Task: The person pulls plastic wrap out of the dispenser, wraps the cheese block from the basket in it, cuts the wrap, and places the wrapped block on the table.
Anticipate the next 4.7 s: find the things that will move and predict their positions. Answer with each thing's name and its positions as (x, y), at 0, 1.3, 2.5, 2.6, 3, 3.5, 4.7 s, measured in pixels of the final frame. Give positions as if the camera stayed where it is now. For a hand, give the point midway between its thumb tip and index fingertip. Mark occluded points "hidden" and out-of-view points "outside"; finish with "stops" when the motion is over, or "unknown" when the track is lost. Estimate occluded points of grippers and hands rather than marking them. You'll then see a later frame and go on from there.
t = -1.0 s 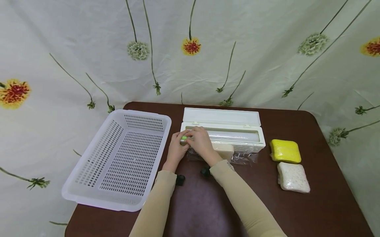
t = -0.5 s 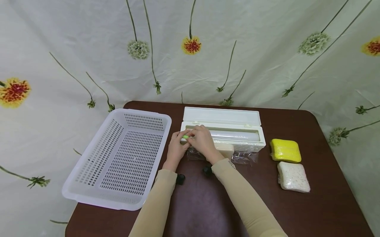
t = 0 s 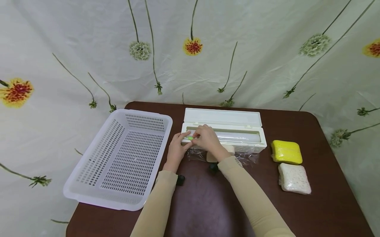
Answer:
green slide cutter: (190, 138) (225, 140) (260, 146) (263, 147) stops
left hand: (185, 137) (185, 138) (185, 138) (185, 138) (186, 138) (186, 138) (192, 151)
right hand: (186, 139) (219, 142) unknown

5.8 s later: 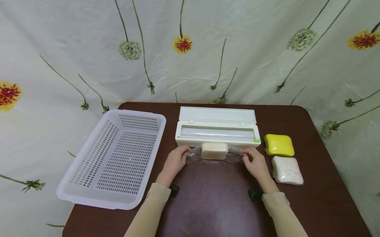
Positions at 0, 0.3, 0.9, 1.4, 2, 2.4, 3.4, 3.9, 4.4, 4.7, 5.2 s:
cream-colored block in plastic wrap: (214, 151) (214, 151) (215, 153) (216, 167) (215, 174) (215, 172) stops
left hand: (182, 152) (181, 152) (180, 151) (179, 163) (179, 170) (180, 167) (187, 162) (194, 163) (197, 166) (200, 169) (206, 177)
right hand: (234, 153) (233, 154) (235, 154) (240, 164) (238, 172) (237, 170) (231, 163) (221, 166) (212, 173) (210, 174) (208, 176)

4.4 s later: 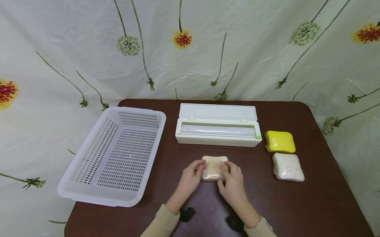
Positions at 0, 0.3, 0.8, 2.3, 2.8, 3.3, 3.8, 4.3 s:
left hand: (197, 163) (200, 167) (207, 174) (200, 170) (201, 171) (205, 164) (208, 166) (207, 169)
right hand: (213, 171) (210, 172) (208, 173) (215, 172) (217, 171) (219, 162) (221, 159) (220, 158)

